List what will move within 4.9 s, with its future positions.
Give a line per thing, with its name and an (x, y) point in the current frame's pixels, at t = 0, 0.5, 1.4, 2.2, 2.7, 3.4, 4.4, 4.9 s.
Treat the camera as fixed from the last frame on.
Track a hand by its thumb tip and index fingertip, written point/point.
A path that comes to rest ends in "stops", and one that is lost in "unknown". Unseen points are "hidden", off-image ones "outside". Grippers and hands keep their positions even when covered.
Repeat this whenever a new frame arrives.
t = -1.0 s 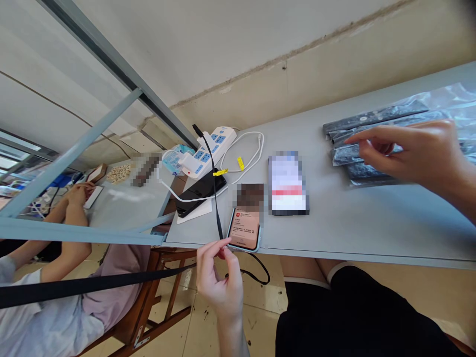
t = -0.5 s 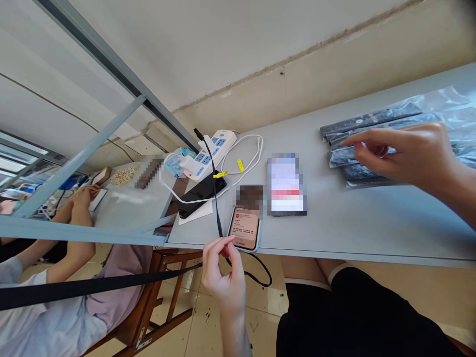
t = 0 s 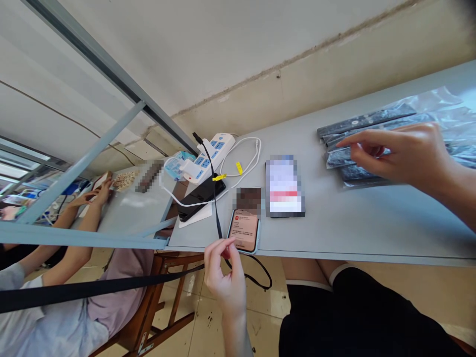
smartphone in light blue case: (245, 220) (245, 220) (245, 220) (245, 220) (247, 208) (248, 209) (246, 223) (246, 223)
left hand: (232, 245)/(236, 240) (233, 240)/(236, 234) (228, 241)/(226, 235) (232, 241)/(222, 228) (259, 208)/(225, 193) (258, 208)/(226, 196) (260, 236)/(242, 223) (363, 337)/outside
right hand: (361, 143)/(336, 151) (363, 142)/(339, 149) (364, 146)/(335, 159) (362, 145)/(340, 155) (366, 140)/(347, 147) (377, 138)/(354, 146) (376, 140)/(352, 151) (378, 142)/(353, 155)

